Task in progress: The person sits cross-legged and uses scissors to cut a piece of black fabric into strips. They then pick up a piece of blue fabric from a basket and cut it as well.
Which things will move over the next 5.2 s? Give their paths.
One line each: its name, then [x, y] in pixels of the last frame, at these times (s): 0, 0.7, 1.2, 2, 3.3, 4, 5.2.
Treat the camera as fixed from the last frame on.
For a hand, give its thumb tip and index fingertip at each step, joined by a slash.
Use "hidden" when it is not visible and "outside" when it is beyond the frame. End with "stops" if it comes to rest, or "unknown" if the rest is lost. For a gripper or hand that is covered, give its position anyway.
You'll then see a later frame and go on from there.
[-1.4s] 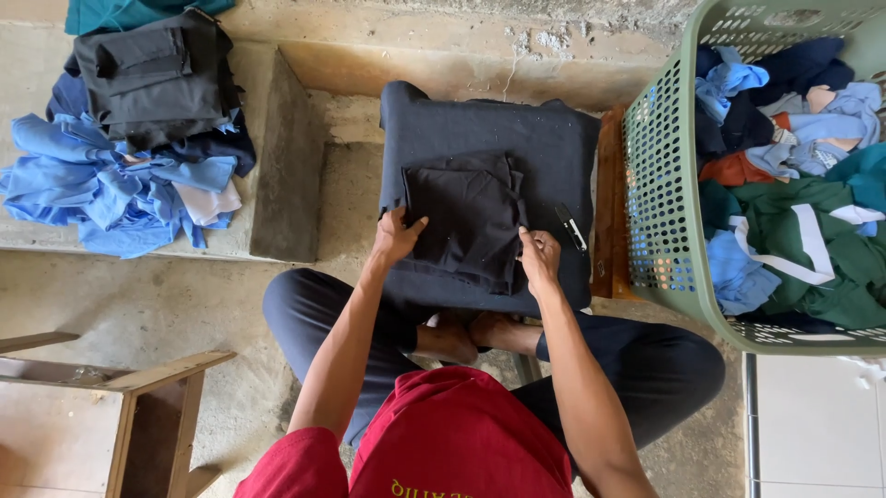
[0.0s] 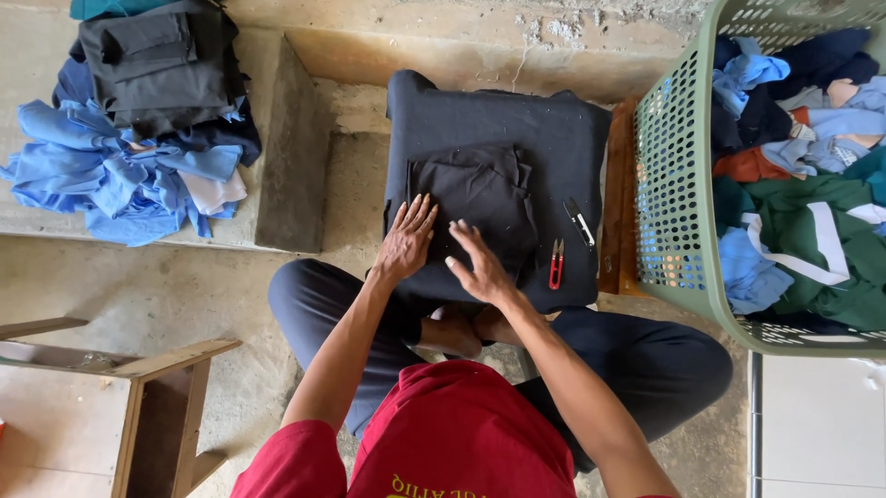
black fabric pieces: [468, 210] [471, 210] [471, 210] [462, 202] [467, 193] [470, 199] [442, 187]
left hand: [431, 230]/[437, 205] [451, 317]/[455, 290] [457, 268]/[452, 266] [500, 239]/[491, 201] [521, 273]/[514, 227] [415, 219]/[386, 197] [413, 183]/[417, 181]
right hand: [449, 257]/[449, 226] [492, 270]/[486, 259] [488, 287]/[489, 285] [499, 229]/[504, 224] [757, 208]/[767, 200] [513, 239]/[535, 232] [455, 207]/[461, 192]

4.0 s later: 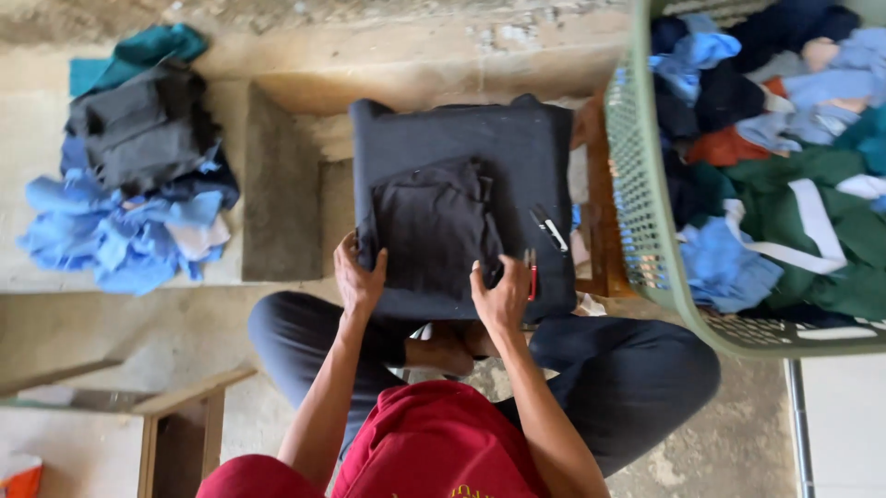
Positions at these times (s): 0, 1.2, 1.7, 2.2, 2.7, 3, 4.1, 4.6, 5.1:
black fabric pieces: [432, 228] [404, 220] [400, 232] [397, 245] [400, 244] [400, 233] [403, 269] [402, 266] [419, 259]
left hand: [386, 252]/[354, 235] [373, 221]/[383, 215] [409, 241]/[393, 233] [386, 250]/[363, 231] [390, 250]/[354, 218] [419, 248]/[417, 238] [394, 271]/[354, 241] [385, 267]/[392, 245] [366, 253]/[374, 260]
right hand: [478, 263]/[498, 254] [419, 238]/[424, 222] [392, 274]/[393, 264] [418, 257]/[435, 255] [415, 214]/[436, 202] [410, 208]/[421, 198] [423, 264]/[450, 247] [403, 268]/[408, 249] [444, 248]/[450, 234]

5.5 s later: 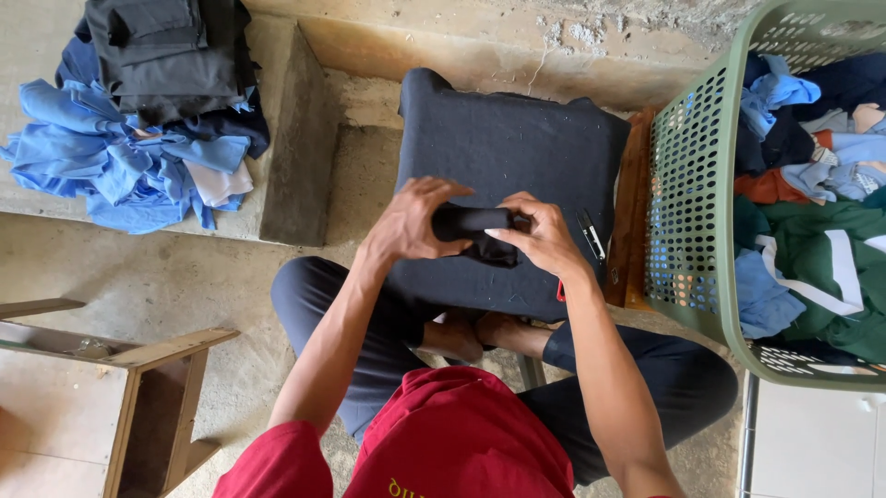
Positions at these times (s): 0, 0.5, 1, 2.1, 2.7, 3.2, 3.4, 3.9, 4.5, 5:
black fabric pieces: [475, 228] [484, 248] [477, 175] [453, 138] [463, 131] [459, 122] stops
navy blue fabric strip: hidden hidden hidden hidden hidden [765, 164] [777, 157] outside [694, 179] [587, 189]
left hand: [465, 245]/[469, 194] [474, 268]/[467, 239] [484, 182]/[466, 175] [446, 141]/[415, 122] [485, 156]/[455, 107] [532, 174]/[513, 127] [554, 189]/[542, 144] [562, 182]/[552, 137] [672, 205]/[693, 133] [537, 175]/[533, 210]
right hand: [494, 235]/[495, 214] [489, 213]/[494, 180] [520, 169]/[538, 158] [520, 217]/[526, 206] [785, 195]/[786, 185] [741, 176]/[783, 159] [774, 173]/[777, 174] outside [750, 167]/[733, 182] [645, 193]/[632, 223]

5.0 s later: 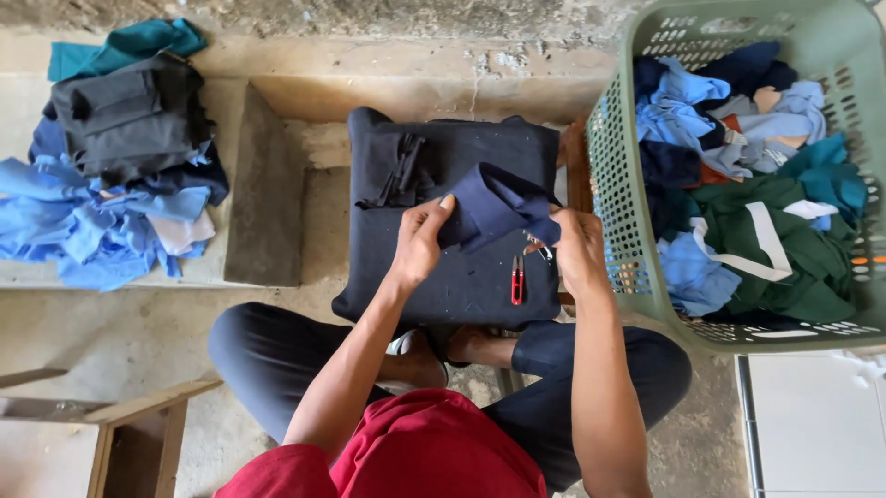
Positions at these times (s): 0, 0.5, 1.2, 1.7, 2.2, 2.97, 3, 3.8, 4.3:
navy blue fabric strip: [494, 208] [464, 246] [442, 217] [433, 174] [367, 195] [385, 209] [389, 209] [460, 239] [453, 247]
left hand: [449, 201]/[451, 233] [444, 219]/[442, 209] [437, 196]/[439, 197] [403, 135]/[404, 120] [204, 87]/[213, 74] [280, 132]/[284, 121] [292, 134]/[297, 123] [406, 243]/[427, 232] [399, 252]/[416, 247]
right hand: [545, 204]/[539, 232] [494, 213]/[496, 245] [529, 190]/[514, 179] [469, 237]/[477, 245] [511, 284]/[507, 277] [507, 272]/[516, 269] [501, 274]/[520, 276] [503, 224]/[501, 208] [508, 222]/[507, 210]

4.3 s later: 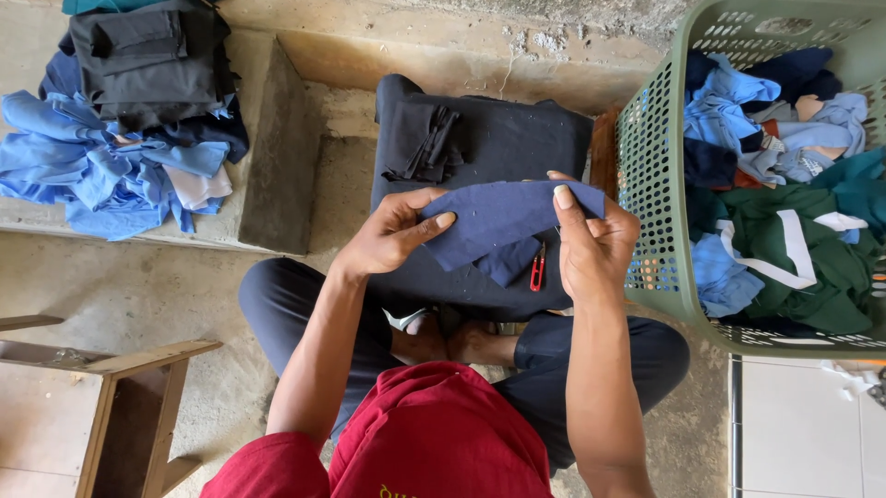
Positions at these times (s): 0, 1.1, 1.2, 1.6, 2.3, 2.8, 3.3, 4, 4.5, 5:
navy blue fabric strip: [501, 219] [508, 238] [504, 244] [494, 248] [469, 231] [494, 223] stops
black and white thread snips: [563, 218] [563, 218] [563, 218] [563, 218] [563, 218] [554, 215] [556, 220] [586, 239] [582, 244] [585, 277]
left hand: [447, 218]/[465, 215] [493, 222]/[500, 226] [488, 219]/[496, 226] [472, 216]/[478, 240] [473, 237]/[499, 260] [501, 221]/[495, 219] [507, 260]/[500, 217] [516, 264]/[507, 238] [520, 265]/[511, 246] [512, 268]/[501, 246]
right hand: [560, 200]/[561, 187] [552, 222]/[557, 213] [552, 229]/[557, 220] [556, 248]/[563, 233] [500, 237]/[504, 228] [545, 220]/[548, 224] [552, 226]/[564, 226] [578, 247]/[552, 219] [555, 244]/[549, 245] [545, 302]/[560, 300]

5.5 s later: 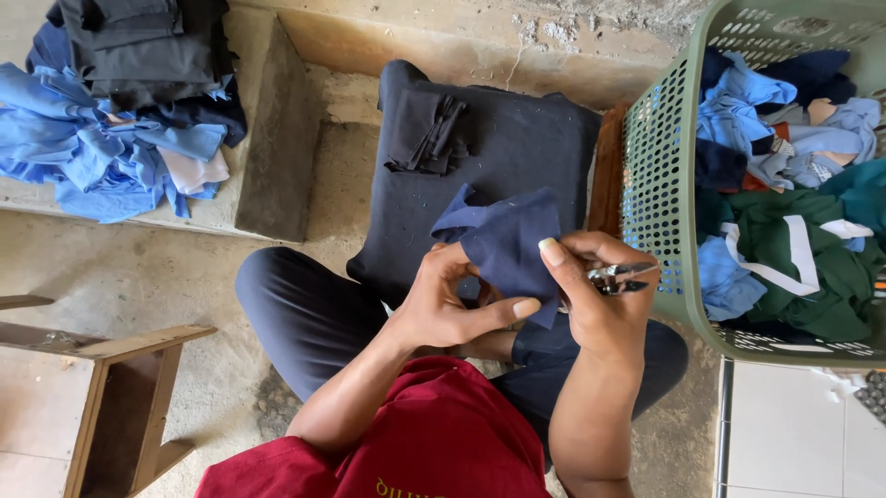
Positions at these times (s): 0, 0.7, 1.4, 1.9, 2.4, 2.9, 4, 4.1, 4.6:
navy blue fabric strip: [512, 246] [507, 240] [506, 243] [496, 217] [493, 221] [499, 229] [519, 274] [520, 277] [524, 263]
black and white thread snips: [619, 278] [620, 311] [649, 301] [603, 322] [631, 326] [606, 329] [609, 337] [604, 327] [579, 305]
left hand: [533, 307]/[512, 293] [535, 265]/[535, 252] [530, 257]/[527, 254] [523, 246]/[513, 193] [507, 239]/[499, 196] [494, 201]/[492, 178] [522, 253]/[531, 243] [522, 258]/[532, 242] [522, 297]/[533, 281]
right hand: [545, 252]/[550, 255] [558, 273]/[567, 251] [609, 241]/[591, 258] [543, 319]/[552, 286] [579, 310]/[579, 321] [557, 326]/[571, 335] [547, 321]/[567, 320] [552, 322]/[563, 313] [591, 314]/[581, 295]

